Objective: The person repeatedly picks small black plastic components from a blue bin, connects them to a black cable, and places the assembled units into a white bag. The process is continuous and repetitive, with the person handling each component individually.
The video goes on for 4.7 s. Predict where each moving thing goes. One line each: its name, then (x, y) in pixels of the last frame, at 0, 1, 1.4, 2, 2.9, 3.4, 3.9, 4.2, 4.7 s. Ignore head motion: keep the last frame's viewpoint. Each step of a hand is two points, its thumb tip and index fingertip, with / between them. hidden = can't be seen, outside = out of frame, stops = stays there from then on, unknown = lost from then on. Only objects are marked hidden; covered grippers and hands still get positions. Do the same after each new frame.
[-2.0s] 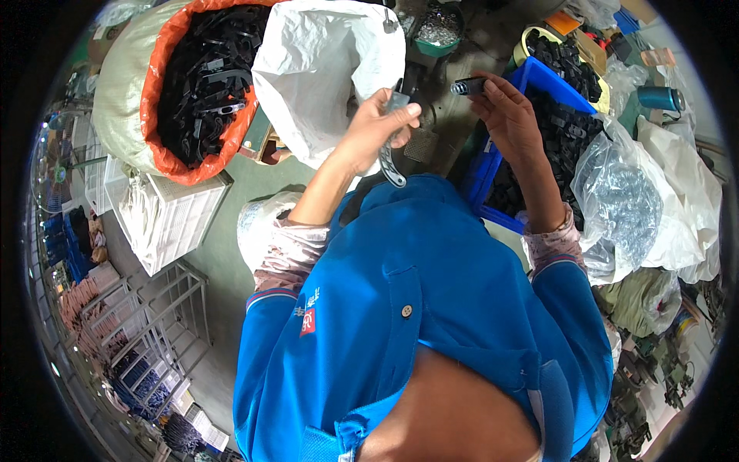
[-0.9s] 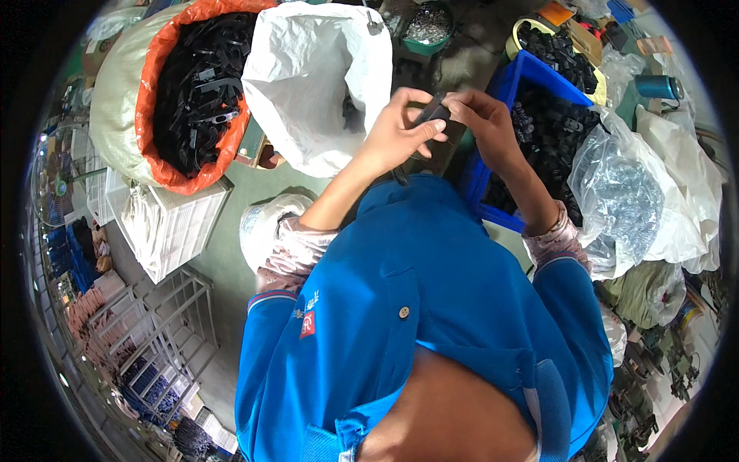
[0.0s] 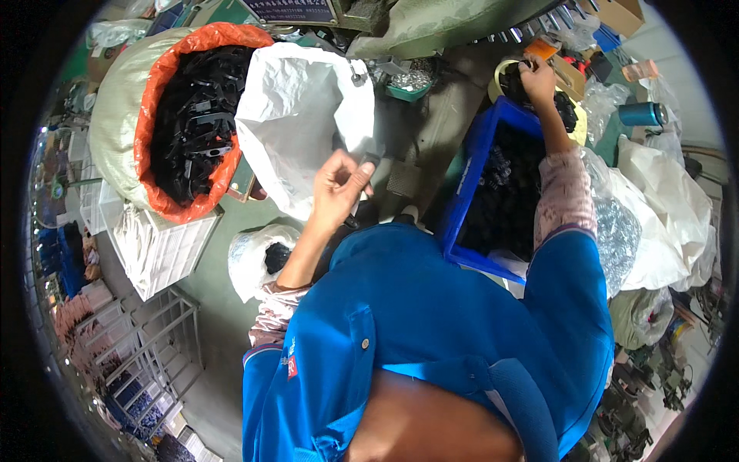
curved black lever: (364, 171) (339, 117) (346, 109) (359, 82) (347, 78) stops
black plastic bracket: (528, 65) (383, 109) (380, 102) (391, 80) (382, 77) (388, 76) (381, 72) (384, 75) (403, 78)
left hand: (370, 167)/(358, 178) (345, 130)/(328, 130) (340, 121)/(347, 105) (355, 94)/(360, 75) (340, 88)/(343, 77) (340, 88)/(342, 78) (336, 87)/(335, 78) (336, 89)/(337, 78) (339, 87)/(341, 77)
right hand: (522, 64)/(525, 55) (392, 113)/(390, 102) (384, 108)/(383, 96) (395, 89)/(395, 80) (428, 91)/(431, 78) (436, 72)/(447, 62) (422, 60)/(429, 54) (421, 64)/(430, 54) (433, 70)/(434, 65)

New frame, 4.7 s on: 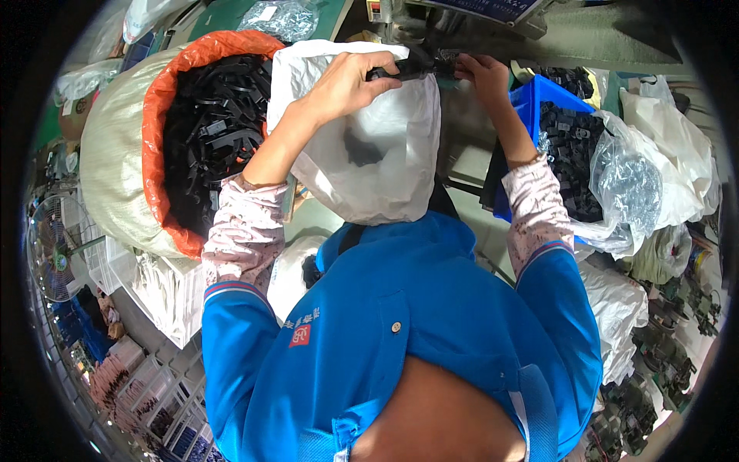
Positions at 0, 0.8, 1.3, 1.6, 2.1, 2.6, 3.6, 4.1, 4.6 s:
curved black lever: hidden hidden hidden hidden (214, 136) (491, 152) (516, 149) (464, 136) (438, 135)
small black insert with spring: hidden hidden hidden hidden hidden (553, 177) (540, 159) (489, 133) (476, 127)
left hand: (394, 82)/(393, 71) (222, 167)/(217, 155) (217, 148)/(218, 133) (215, 152)/(217, 137) (200, 130)/(207, 129) (513, 163)/(512, 142) (534, 169)/(535, 151) (487, 137)/(482, 116) (461, 134)/(457, 132)
right hand: (461, 56)/(459, 50) (452, 64)/(451, 56) (445, 121)/(444, 105) (512, 172)/(510, 164) (528, 155)/(528, 143) (549, 170)/(553, 163) (554, 165)/(550, 154) (506, 132)/(498, 106) (491, 131)/(480, 120)

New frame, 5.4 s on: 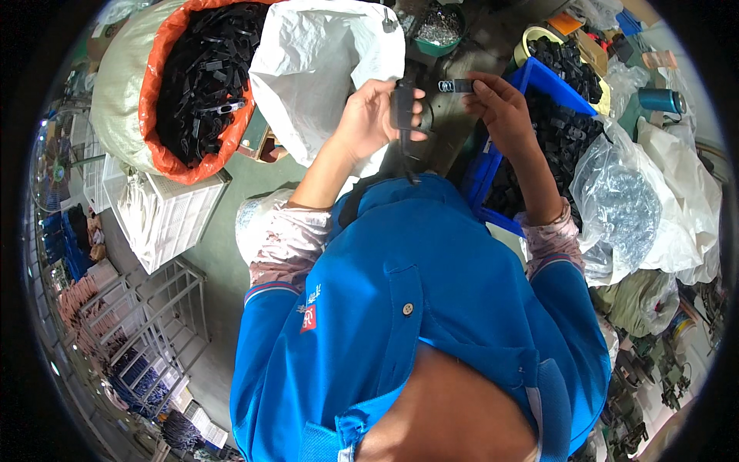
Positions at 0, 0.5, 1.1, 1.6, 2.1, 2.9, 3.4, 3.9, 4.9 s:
curved black lever: (403, 121) (407, 136) (419, 127) (426, 103) (397, 122) (389, 82) (375, 65) (381, 26) (373, 29)
small black insert with spring: (457, 85) (448, 90) (443, 98) hidden hidden hidden hidden hidden hidden
black plastic bracket: hidden hidden hidden hidden hidden (428, 70) (410, 57) (413, 28) (410, 29)
left hand: (401, 89)/(423, 93) (428, 118)/(437, 107) (443, 111)/(440, 98) (432, 113)/(415, 118) (404, 124)/(386, 138) (392, 99)/(374, 102) (371, 81)/(381, 54) (376, 39)/(384, 16) (369, 40)/(369, 27)
right hand: (481, 82)/(467, 76) (468, 79)/(457, 71) (454, 95)/(446, 89) (509, 59)/(502, 55) (576, 60)/(565, 42) (438, 79)/(435, 61) (413, 67)/(413, 50) (415, 41)/(420, 24) (451, 51)/(450, 30)

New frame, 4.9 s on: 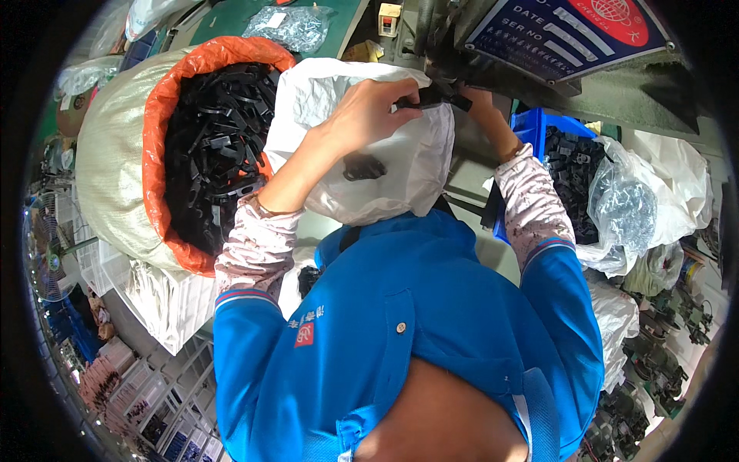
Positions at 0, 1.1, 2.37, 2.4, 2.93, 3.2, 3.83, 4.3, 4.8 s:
curved black lever: hidden hidden (465, 158) (473, 164) (500, 213) (499, 208) (499, 199) (536, 184) (532, 188)
left hand: (419, 112)/(415, 96) (249, 114)/(231, 118) (472, 159)/(473, 151) (485, 162)/(484, 156) (521, 201)/(519, 197) (515, 206)/(521, 186) (520, 195)/(521, 185) (547, 203)/(549, 188) (552, 201)/(547, 197)
right hand: (459, 93)/(454, 71) (471, 86)/(468, 83) (539, 189)/(545, 193) (538, 189)/(544, 192) (531, 226)/(538, 212) (549, 190)/(547, 185) (548, 184)/(547, 183) (562, 204)/(558, 202) (558, 207)/(558, 201)

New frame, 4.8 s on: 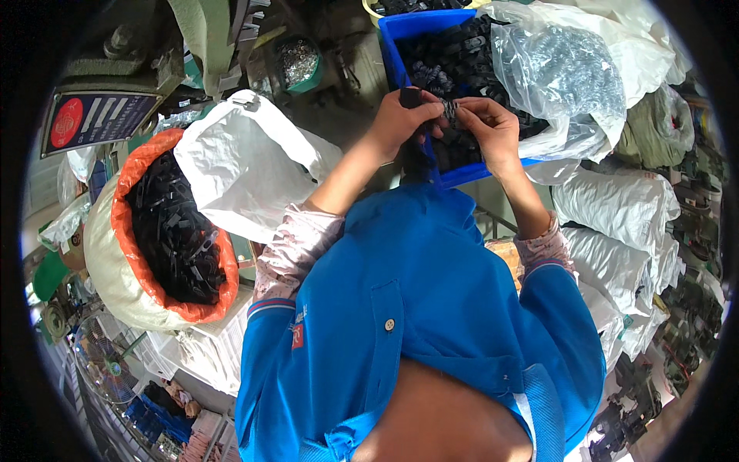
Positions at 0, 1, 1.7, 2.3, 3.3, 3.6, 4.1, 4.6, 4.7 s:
curved black lever: (411, 110) (375, 115) (289, 146) (284, 149) (328, 172) (335, 172) (335, 169) (336, 164) (335, 154)
small black insert with spring: (450, 110) (400, 109) (318, 127) (324, 117) (332, 105) (338, 108) (341, 113) (339, 116) (339, 121)
left hand: (442, 108)/(440, 108) (404, 127)/(393, 109) (324, 126)/(308, 118) (308, 131)/(307, 134) (333, 152)/(334, 128) (338, 151)/(339, 127) (337, 147)/(340, 130) (341, 140)/(342, 128) (347, 137)/(339, 124)
right hand: (460, 110)/(458, 104) (412, 108)/(407, 102) (340, 114)/(330, 117) (340, 104)/(332, 107) (338, 84)/(331, 85) (339, 89)/(335, 87) (342, 97)/(338, 97) (342, 105)/(341, 103) (347, 117)/(342, 114)

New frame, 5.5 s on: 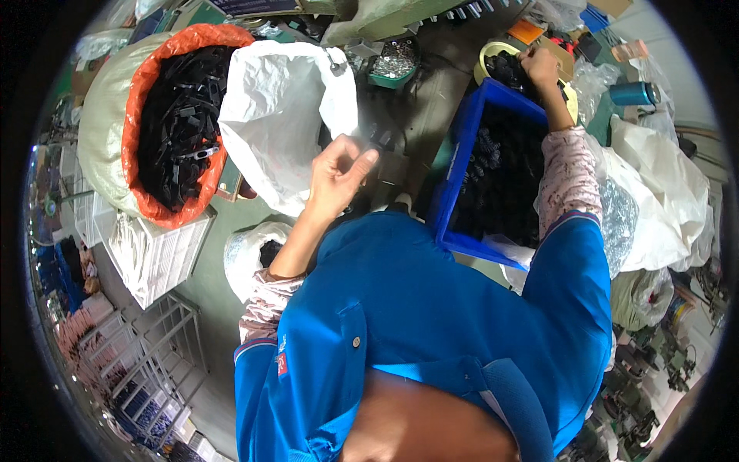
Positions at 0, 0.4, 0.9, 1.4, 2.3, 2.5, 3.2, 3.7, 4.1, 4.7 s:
curved black lever: (361, 150) (354, 136) (348, 112) (332, 106) (335, 71) (346, 70) (331, 70) (286, 113) hidden hidden
black plastic bracket: (520, 57) (515, 55) (388, 101) (372, 95) (368, 67) (375, 70) (364, 68) (305, 109) hidden hidden
left hand: (373, 154)/(355, 167) (360, 144)/(345, 153) (351, 131)/(330, 134) (333, 122)/(315, 121) (336, 80)/(340, 60) (342, 82)/(350, 65) (326, 85)/(325, 70) (280, 109)/(272, 81) (176, 139)/(174, 136) (199, 152)/(189, 133)
right hand: (521, 53)/(528, 51) (509, 57)/(516, 51) (397, 108)/(390, 90) (375, 105)/(370, 88) (367, 78)/(373, 67) (368, 76)/(373, 68) (408, 67)/(409, 59) (435, 65)/(434, 56) (437, 58)/(439, 48) (379, 60)/(376, 56)

